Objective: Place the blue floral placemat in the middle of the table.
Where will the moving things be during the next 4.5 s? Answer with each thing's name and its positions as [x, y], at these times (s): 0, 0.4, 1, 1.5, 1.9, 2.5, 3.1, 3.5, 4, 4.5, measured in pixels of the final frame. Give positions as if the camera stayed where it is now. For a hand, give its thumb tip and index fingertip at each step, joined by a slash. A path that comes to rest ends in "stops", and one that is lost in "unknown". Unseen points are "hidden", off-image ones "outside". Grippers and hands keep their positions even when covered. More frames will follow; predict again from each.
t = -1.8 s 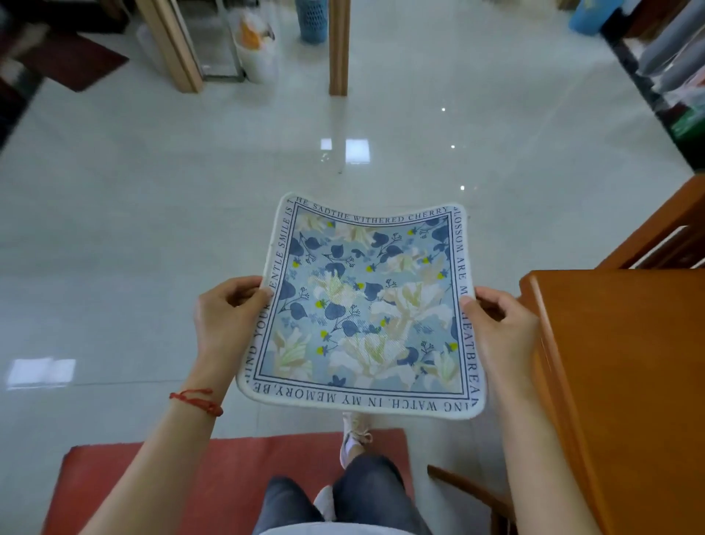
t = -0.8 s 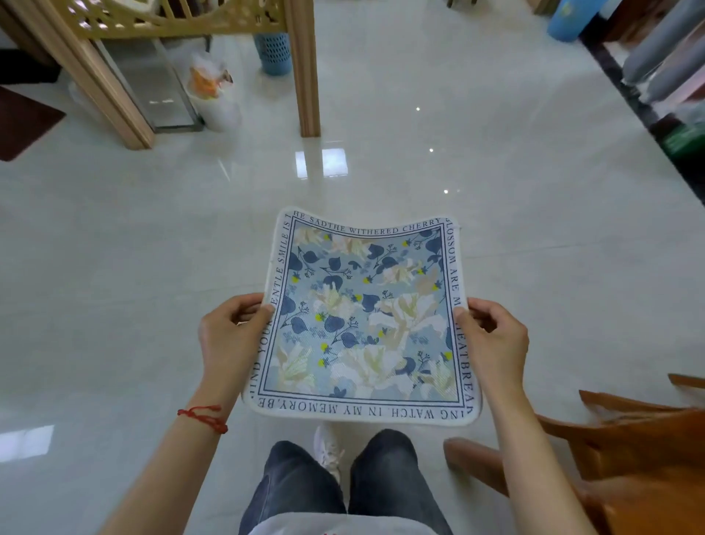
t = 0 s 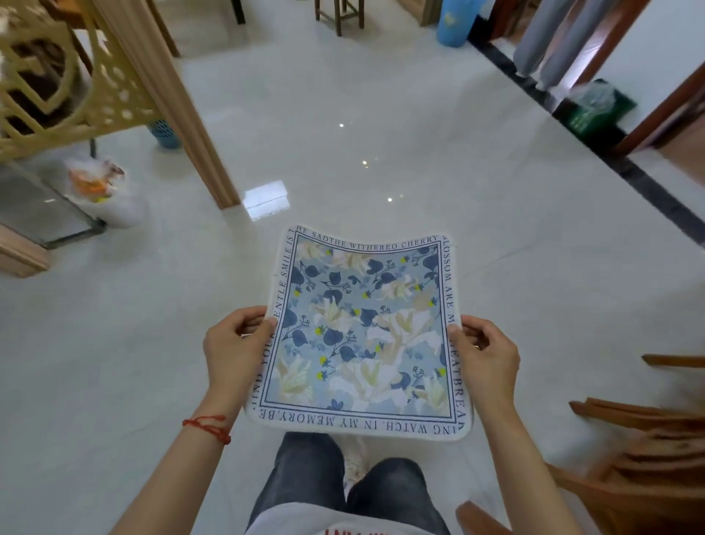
blue floral placemat: [362, 329] [423, 282] [518, 252] [627, 211] [681, 166] outside outside outside outside outside
left hand: [272, 318]/[268, 307] [355, 240]/[355, 231] [464, 201]/[466, 195] [569, 166]/[571, 162] [634, 124]/[634, 121] outside outside outside outside outside
right hand: [452, 324]/[457, 317] [505, 310]/[512, 303] [594, 303]/[600, 298] outside outside outside outside outside outside outside

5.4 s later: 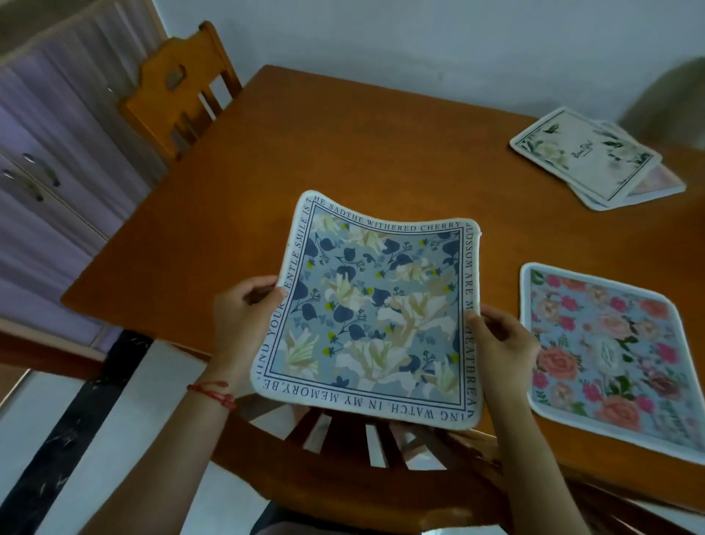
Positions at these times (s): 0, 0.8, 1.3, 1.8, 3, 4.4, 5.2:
blue floral placemat: [376, 310] [379, 284] [378, 286] [379, 286] [386, 291] stops
left hand: [284, 288]/[286, 278] [312, 260]/[312, 252] [309, 270]/[307, 260] [312, 277]/[311, 259] [320, 286]/[318, 267] [337, 289]/[329, 270] [363, 327]/[354, 290]
right hand: [473, 309]/[472, 303] [453, 293]/[455, 289] [456, 304]/[457, 297] [451, 304]/[450, 303] [461, 311]/[465, 305] [448, 315]/[461, 302] [432, 339]/[448, 318]

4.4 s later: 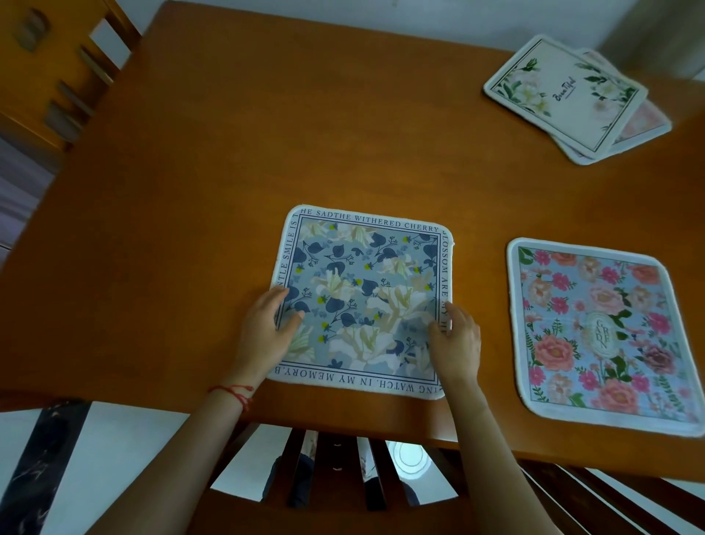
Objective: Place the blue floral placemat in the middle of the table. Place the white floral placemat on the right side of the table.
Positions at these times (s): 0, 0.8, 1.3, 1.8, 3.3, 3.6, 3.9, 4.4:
left hand: [302, 309]/[289, 283] [339, 376]/[322, 313] [331, 419]/[325, 356] [400, 505]/[403, 424] outside outside outside outside
right hand: [435, 320]/[447, 300] [421, 366]/[437, 335] [416, 444]/[447, 409] outside outside outside outside outside

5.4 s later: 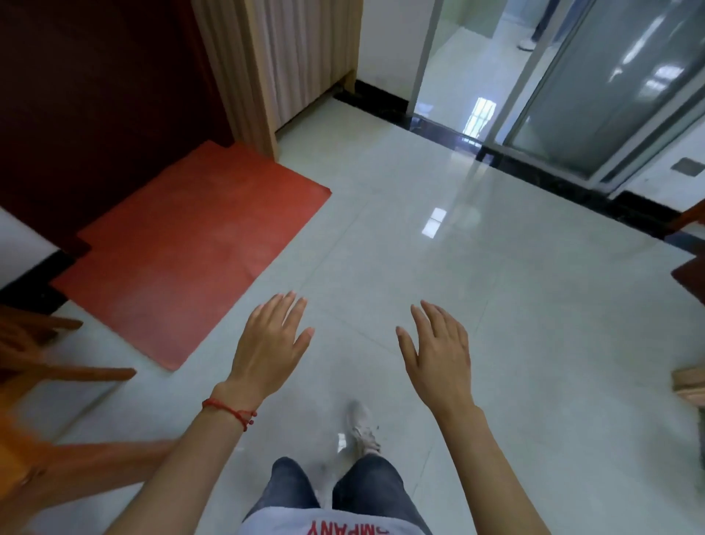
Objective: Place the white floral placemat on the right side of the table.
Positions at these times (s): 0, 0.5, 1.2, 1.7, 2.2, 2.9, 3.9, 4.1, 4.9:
left hand: [310, 314]/[296, 312] [240, 259]/[222, 270] [87, 225]/[80, 243] outside outside outside outside outside outside
right hand: [403, 324]/[416, 312] [318, 233]/[324, 222] [160, 190]/[167, 183] [64, 134]/[72, 130] outside outside outside outside outside

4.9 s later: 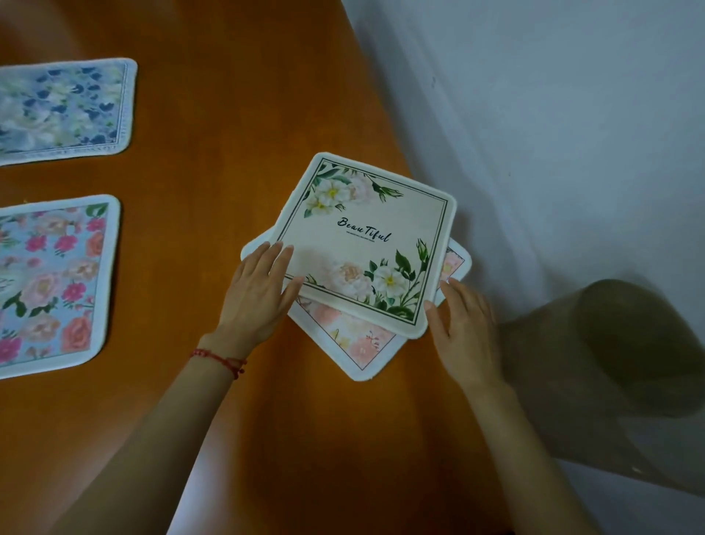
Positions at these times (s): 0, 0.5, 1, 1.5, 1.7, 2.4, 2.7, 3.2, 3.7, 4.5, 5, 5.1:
white floral placemat: [362, 237] [361, 238] [361, 239] [364, 243] [363, 249] [353, 280] [353, 280] [352, 286] [333, 324] [297, 485] outside outside
left hand: [303, 275]/[287, 244] [288, 243]/[273, 223] [282, 238]/[275, 231] [278, 235]/[274, 221] [280, 248]/[274, 232] [271, 283]/[263, 271] [276, 256]/[267, 251] [276, 261]/[270, 256] [237, 306]/[232, 301] outside outside outside
right hand: [428, 302]/[441, 284] [420, 279]/[424, 274] [425, 279]/[422, 269] [429, 282]/[429, 271] [431, 288]/[434, 276] [430, 309]/[431, 296] [433, 289]/[433, 280] [435, 287]/[437, 277] [431, 311]/[430, 299] [411, 415]/[409, 385] [313, 517]/[308, 470] outside/[274, 512]

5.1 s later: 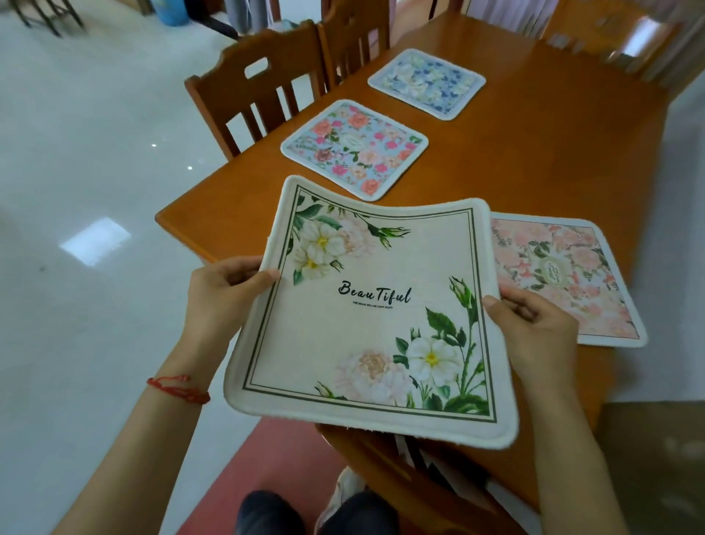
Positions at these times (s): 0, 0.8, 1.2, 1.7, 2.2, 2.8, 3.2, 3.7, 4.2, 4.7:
white floral placemat: [374, 309] [38, 371] outside outside outside outside outside outside [33, 19] outside
left hand: [278, 266]/[278, 255] outside outside outside outside outside outside outside outside outside
right hand: [483, 297]/[490, 282] [158, 300]/[167, 276] outside/[9, 297] outside outside outside outside [22, 26]/[33, 25] [78, 25]/[89, 25] [168, 2]/[176, 2]

